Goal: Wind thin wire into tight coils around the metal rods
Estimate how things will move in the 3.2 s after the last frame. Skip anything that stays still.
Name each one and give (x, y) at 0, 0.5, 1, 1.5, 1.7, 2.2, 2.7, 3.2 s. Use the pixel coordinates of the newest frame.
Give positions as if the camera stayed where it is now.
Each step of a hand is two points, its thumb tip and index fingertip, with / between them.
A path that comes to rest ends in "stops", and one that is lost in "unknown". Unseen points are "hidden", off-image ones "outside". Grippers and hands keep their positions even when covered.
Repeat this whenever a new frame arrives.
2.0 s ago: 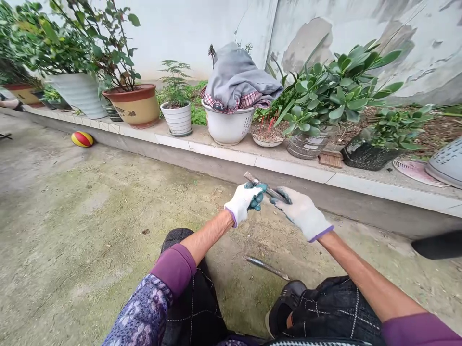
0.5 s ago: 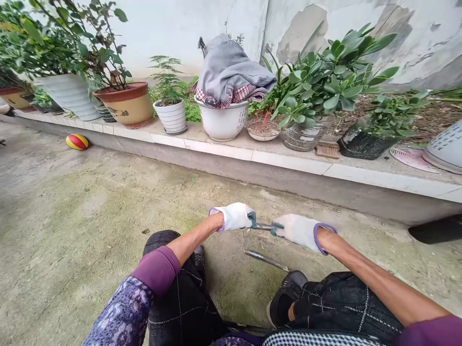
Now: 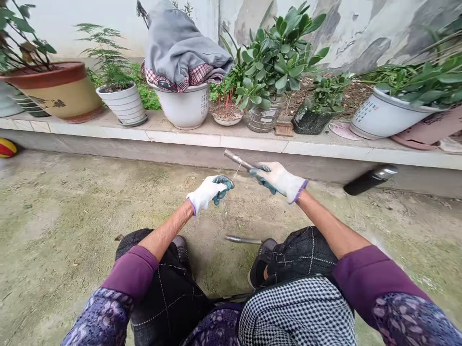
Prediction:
metal rod with wire coil: (251, 169) (249, 205) (250, 177) (250, 222) (248, 207) (254, 186) (250, 215) (250, 195)
left hand: (233, 188)/(233, 188) (229, 209)/(228, 209) (234, 192)/(236, 192) (226, 213)/(232, 213) (225, 210)/(224, 212) (233, 197)/(234, 197) (227, 210)/(236, 211) (231, 204)/(232, 204)
right hand: (251, 173)/(252, 178) (247, 209)/(251, 212) (252, 184)/(251, 181) (248, 225)/(250, 226) (244, 212)/(248, 214) (252, 190)/(252, 189) (250, 219)/(249, 216) (249, 200)/(248, 198)

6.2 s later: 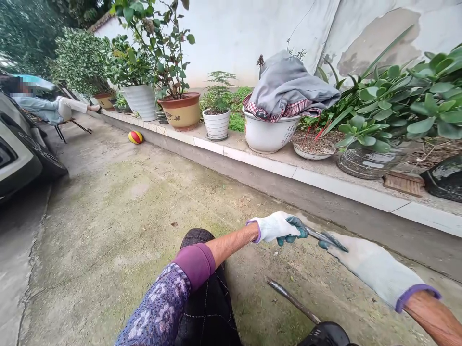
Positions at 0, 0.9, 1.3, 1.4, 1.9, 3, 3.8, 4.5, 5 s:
metal rod with wire coil: hidden (381, 247) (362, 257) (366, 243) (373, 232) (333, 280) (365, 231) (347, 257) (353, 239)
metal rod with wire coil: (293, 301) (293, 301) (293, 301) (293, 301) (293, 293) (255, 282) stops
thin silver wire: hidden (323, 244) (322, 242) (321, 241) (320, 239) hidden (338, 228) (331, 230) (326, 231)
left hand: (306, 238)/(306, 238) (342, 232)/(343, 231) (330, 242)/(332, 243) (334, 240)/(334, 240) (328, 226)/(330, 223) (309, 255)/(315, 258) (328, 243)/(331, 242) (315, 249)/(316, 250) (321, 248)/(325, 248)

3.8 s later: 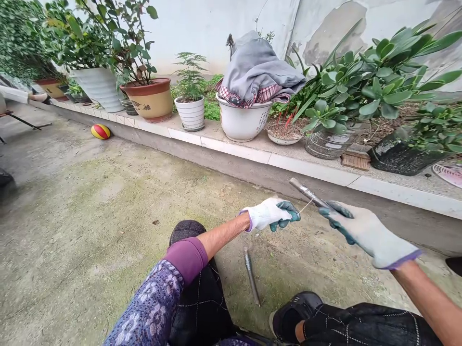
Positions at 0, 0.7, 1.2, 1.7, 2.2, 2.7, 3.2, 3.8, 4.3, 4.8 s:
metal rod with wire coil: (326, 207) (313, 231) (317, 214) (303, 252) (319, 205) (309, 231) (313, 202) (303, 242) (306, 201) (323, 215)
thin silver wire: (305, 207) (300, 209) (296, 211) (296, 209) (297, 207) (283, 213) (293, 198) hidden hidden hidden
left hand: (298, 222)/(300, 220) (288, 229)/(288, 230) (292, 227)/(295, 227) (278, 233)/(284, 234) (289, 220)/(290, 220) (284, 209)/(287, 209) (288, 211)/(289, 209) (276, 223)/(284, 226) (289, 207)/(290, 206) (295, 206)/(297, 204)
right hand: (323, 212)/(319, 211) (307, 236)/(310, 240) (317, 219)/(313, 215) (303, 254)/(308, 258) (318, 211)/(315, 205) (308, 237)/(300, 238) (312, 209)/(312, 210) (305, 249)/(303, 253) (309, 210)/(307, 207) (323, 221)/(310, 220)

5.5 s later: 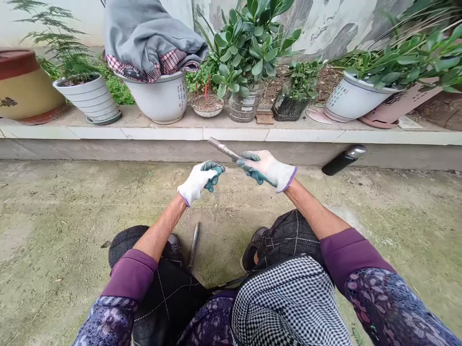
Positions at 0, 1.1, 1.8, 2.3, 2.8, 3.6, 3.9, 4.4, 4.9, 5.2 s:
metal rod with wire coil: (241, 161) (239, 166) (240, 162) (235, 198) (242, 163) (240, 176) (242, 164) (238, 198) (240, 163) (238, 190)
thin silver wire: (223, 159) (222, 163) (226, 164) (216, 192) (226, 167) stops
left hand: (223, 172)/(224, 171) (219, 178)/(221, 176) (221, 177)/(223, 174) (219, 180)/(221, 179) (224, 183)/(226, 181) (225, 187)/(225, 185) (222, 182)/(223, 180) (221, 192)/(224, 189) (224, 183)/(224, 181) (221, 185)/(222, 183)
right hand: (238, 163)/(237, 167) (236, 170)/(233, 172) (239, 167)/(240, 166) (236, 205)/(233, 205) (242, 169)/(243, 168) (240, 183)/(240, 182) (239, 170)/(238, 169) (240, 203)/(245, 202) (239, 170)/(239, 169) (235, 195)/(233, 195)

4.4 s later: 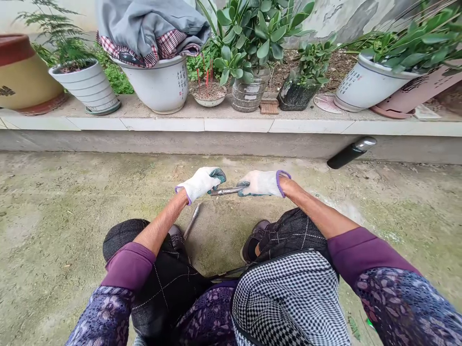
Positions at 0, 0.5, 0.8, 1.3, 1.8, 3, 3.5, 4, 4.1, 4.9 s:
metal rod with wire coil: (238, 190) (242, 155) (239, 182) (243, 170) (237, 163) (236, 195) (238, 168) (236, 178) (235, 173) (222, 194)
thin silver wire: (226, 159) (228, 160) (227, 160) (224, 159) (221, 159) (219, 190) (224, 166) hidden hidden hidden
left hand: (221, 184)/(225, 181) (225, 175)/(225, 173) (221, 177)/(222, 175) (224, 180)/(225, 178) (221, 173)/(224, 170) (220, 185)/(222, 184) (223, 179)/(226, 176) unknown
right hand: (241, 195)/(246, 195) (241, 162)/(240, 161) (236, 187)/(234, 187) (239, 177)/(241, 176) (231, 166)/(231, 167) (239, 198)/(244, 199) (235, 172)/(236, 173) (234, 181)/(228, 183) (234, 178)/(228, 180) (222, 180)/(231, 182)

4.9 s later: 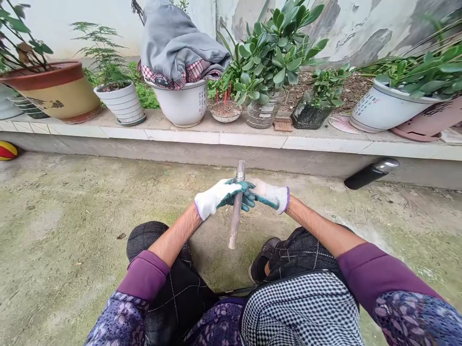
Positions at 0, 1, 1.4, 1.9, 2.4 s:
metal rod with wire coil: (237, 205) (232, 208) (213, 189) (221, 201) (212, 197)
thin silver wire: hidden (243, 197) (228, 190) (230, 192) (232, 194)
left hand: (253, 186)/(253, 188) (243, 212)/(237, 210) (225, 193)/(222, 192) (233, 208)/(231, 206) (219, 199)/(221, 200)
right hand: (238, 190)/(246, 193) (243, 190)/(241, 193) (234, 198)/(232, 202) (239, 193)/(236, 196) unknown

